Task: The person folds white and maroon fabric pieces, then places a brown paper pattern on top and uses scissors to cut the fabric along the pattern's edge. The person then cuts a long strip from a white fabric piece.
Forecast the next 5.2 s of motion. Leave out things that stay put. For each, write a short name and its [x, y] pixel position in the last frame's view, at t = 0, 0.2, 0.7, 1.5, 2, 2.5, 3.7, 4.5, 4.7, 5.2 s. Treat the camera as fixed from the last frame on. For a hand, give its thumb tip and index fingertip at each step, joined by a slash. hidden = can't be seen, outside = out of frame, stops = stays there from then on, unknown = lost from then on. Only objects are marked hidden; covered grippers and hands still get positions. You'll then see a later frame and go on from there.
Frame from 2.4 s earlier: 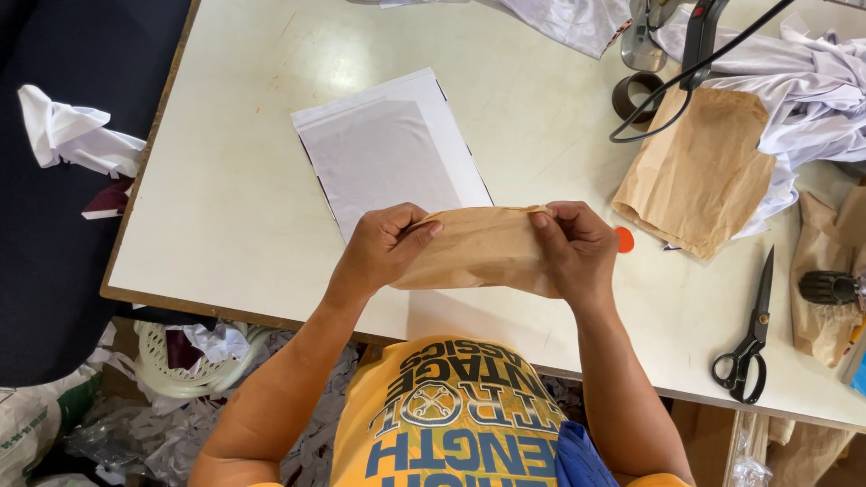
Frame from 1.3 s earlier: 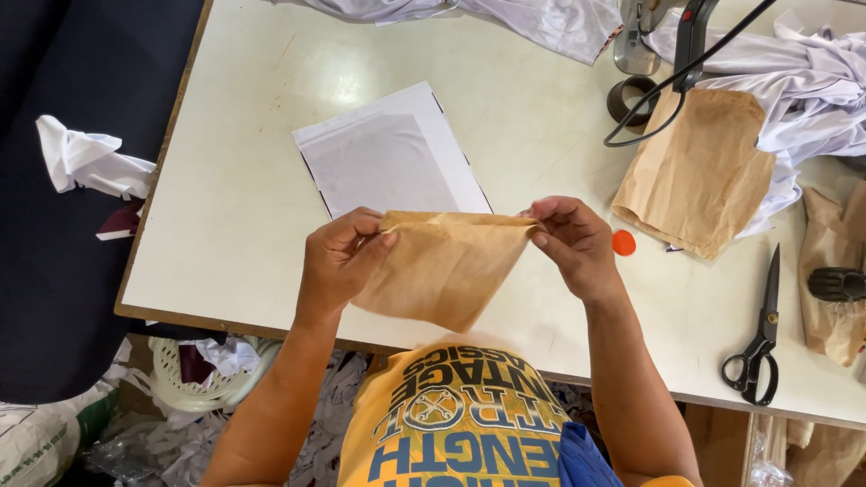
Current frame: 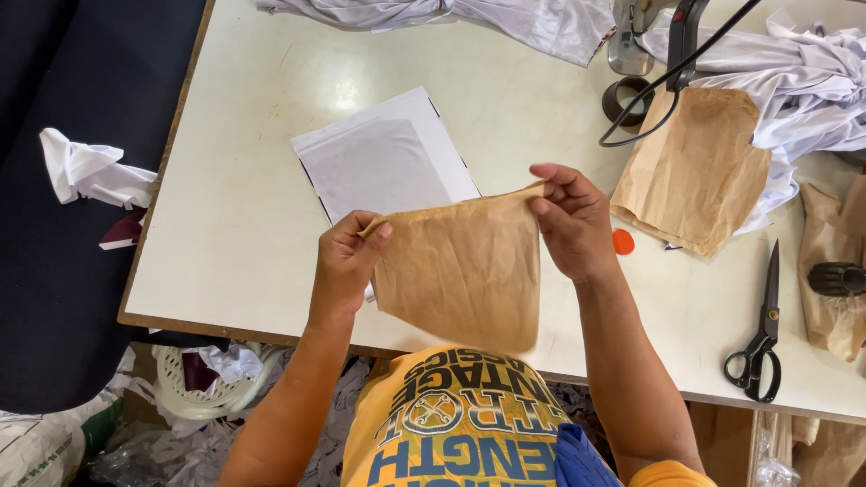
brown paper sleeve pattern: [460, 268] [443, 249] [454, 253] [470, 275] [467, 268] [473, 269] [479, 264] [476, 260] [474, 277] [468, 293]
left hand: [384, 227]/[384, 230] [371, 222]/[374, 225] [395, 252]/[385, 244] [406, 265]/[408, 247] [402, 255]/[397, 248] [403, 259]/[406, 254] [401, 249]/[410, 237] [414, 257]/[411, 251] [426, 276]/[427, 271] [448, 302]/[446, 289]
right hand: [535, 206]/[536, 172] [515, 224]/[514, 213] [525, 217]/[525, 215] [557, 198]/[538, 201] [553, 201]/[536, 205] [561, 200]/[546, 207] [568, 206]/[553, 212] [565, 216]/[553, 213] [547, 259]/[554, 212] [493, 281]/[480, 277]

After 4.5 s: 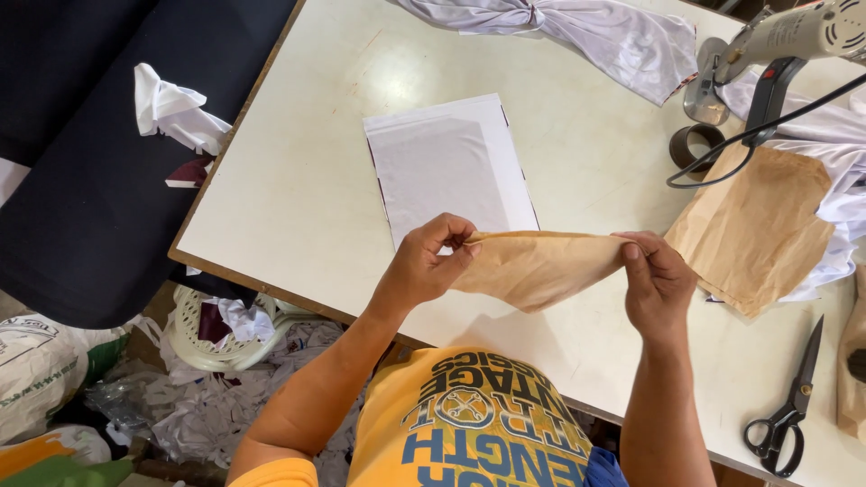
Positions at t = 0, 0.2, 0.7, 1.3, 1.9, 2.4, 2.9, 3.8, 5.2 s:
brown paper sleeve pattern: [534, 265] [535, 280] [526, 294] [518, 266] [517, 256] [518, 269] [532, 325] [539, 322] [544, 329]
left hand: [475, 250]/[474, 243] [487, 270]/[490, 265] [504, 299]/[504, 286] [466, 255]/[464, 257] [463, 250]/[455, 260] [474, 238]/[471, 237] [523, 275]/[519, 266] [525, 260]/[526, 257] [517, 275]/[515, 271]
right hand: [632, 241]/[618, 235] [610, 278]/[627, 234] [554, 288]/[543, 281] [583, 253]/[588, 256] [583, 247]/[582, 250] [586, 235]/[583, 236] [595, 286]/[592, 285] [608, 281]/[605, 283] [604, 285]/[601, 287]

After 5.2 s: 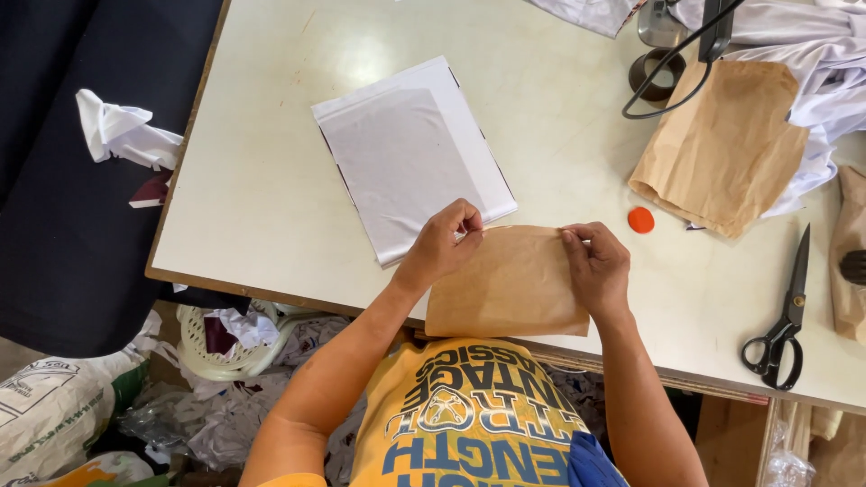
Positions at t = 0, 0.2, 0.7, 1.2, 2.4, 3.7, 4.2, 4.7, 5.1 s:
brown paper sleeve pattern: [514, 284] [515, 282] [511, 284] [509, 284] [508, 285] [561, 277] [558, 275] stops
left hand: [479, 235]/[476, 232] [479, 232]/[478, 227] [482, 232]/[489, 228] [483, 230]/[485, 225] [483, 232]/[483, 225] [548, 308]/[561, 274] [542, 297]/[557, 266] [557, 282]/[572, 255] [555, 296]/[573, 270]
right hand: [567, 230]/[565, 232] [565, 231]/[565, 233] [561, 234]/[561, 237] [561, 235]/[559, 238] [563, 233]/[561, 237] [610, 238]/[614, 236] [552, 304]/[582, 270] [561, 310]/[595, 274] [562, 308]/[595, 275]

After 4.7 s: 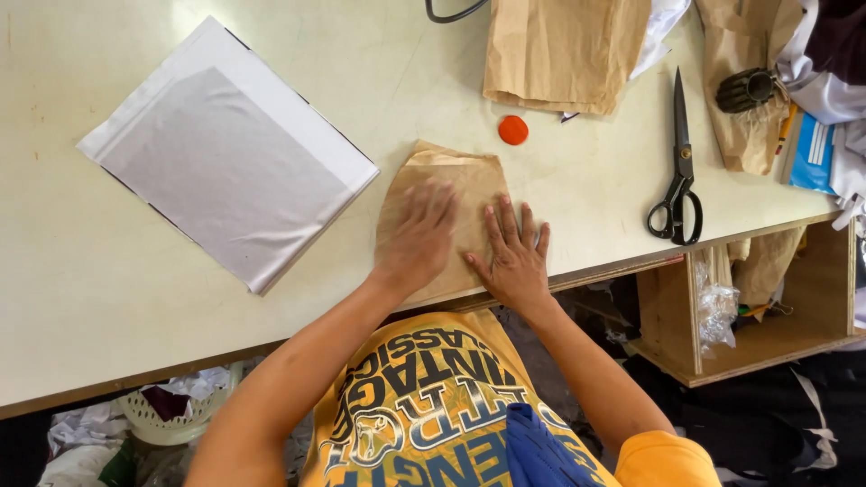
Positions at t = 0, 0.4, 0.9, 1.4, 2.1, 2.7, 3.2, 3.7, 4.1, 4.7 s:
brown paper sleeve pattern: [447, 223] [445, 216] [450, 217] [447, 218] [450, 250] [429, 307] [159, 154] [239, 172] [264, 174] [267, 170]
folded white and maroon fabric stack: [227, 156] [227, 156] [227, 156] [227, 156] [227, 156] [227, 156] [227, 156] [227, 156] [227, 156] [188, 140]
left hand: [449, 231]/[456, 196] [453, 245]/[462, 211] [462, 273]/[468, 236] [405, 298]/[412, 261] [392, 335]/[412, 300] [350, 328]/[361, 307] [42, 203]/[50, 188] [178, 258]/[185, 250] [255, 285]/[259, 269] [260, 277]/[267, 266]
right hand: [466, 256]/[486, 206] [465, 254]/[487, 206] [454, 256]/[460, 215] [436, 261]/[453, 212] [490, 313]/[480, 277] [495, 261]/[495, 264] [326, 141]/[322, 135] [344, 199]/[332, 196] [369, 152]/[355, 145] [366, 160]/[368, 162]

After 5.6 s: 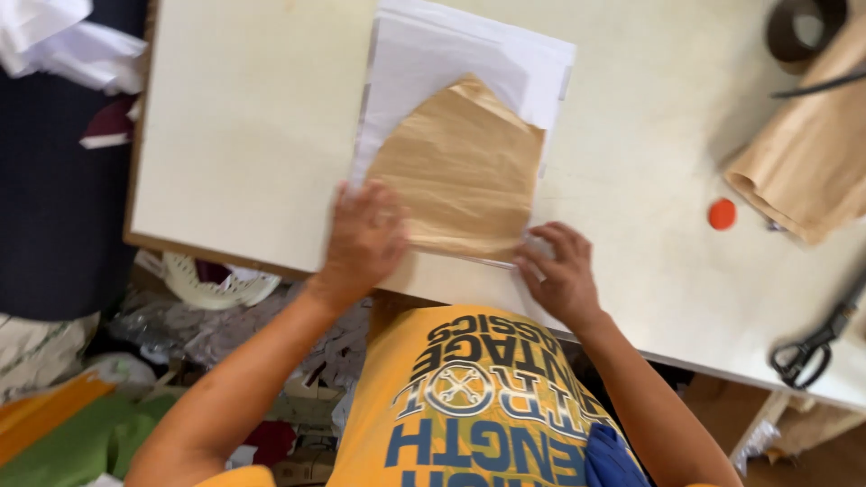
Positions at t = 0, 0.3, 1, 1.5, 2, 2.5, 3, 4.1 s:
brown paper sleeve pattern: [457, 176] [458, 174] [425, 187] [422, 185] [419, 186] [427, 186] [436, 188] [430, 206]
folded white and maroon fabric stack: [460, 115] [463, 119] [446, 134] [446, 149] stops
left hand: [410, 233]/[405, 225] [458, 263]/[462, 247] [453, 234]/[449, 225] [477, 235]/[493, 206] [479, 234]/[491, 208] [503, 176]/[504, 137] [520, 194]/[512, 137] [500, 218]/[499, 153]
right hand: [518, 259]/[518, 248] [512, 230]/[520, 195] [492, 240]/[498, 203] [527, 188]/[533, 161] [517, 184]/[522, 181] [523, 186]/[535, 164] [532, 225]/[549, 194] unknown

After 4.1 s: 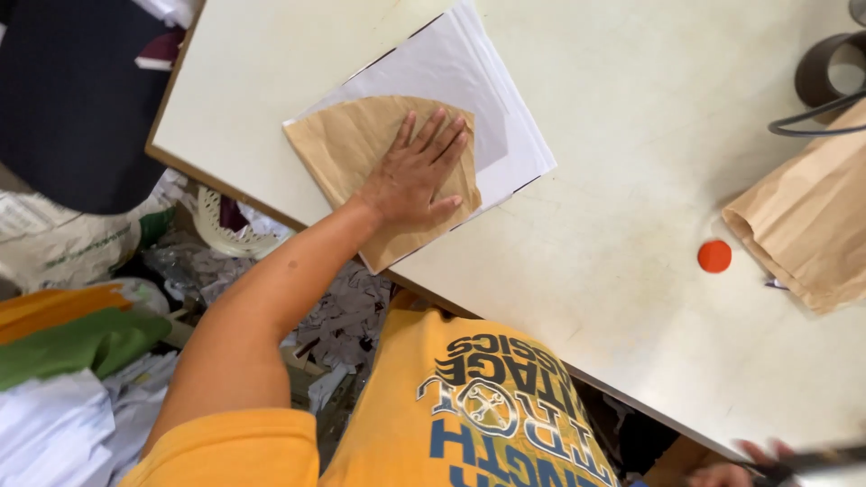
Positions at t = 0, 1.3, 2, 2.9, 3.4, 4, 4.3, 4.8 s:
brown paper sleeve pattern: [390, 169] [365, 164] [366, 159] [365, 165] [366, 173] [351, 174] [361, 178] [361, 176]
folded white and maroon fabric stack: [430, 135] [430, 135] [430, 135] [430, 135] [430, 135] [414, 150] [427, 150] [429, 150]
black tailor's scissors: hidden [485, 268] [442, 228] [427, 205] [427, 206] [470, 253] [473, 220] [475, 195]
left hand: [458, 199]/[466, 132] [441, 207]/[452, 140] [440, 196]/[450, 137] [435, 195]/[451, 141] [433, 209]/[452, 156] [429, 211]/[444, 187] [428, 205]/[424, 187] [423, 204]/[421, 189]

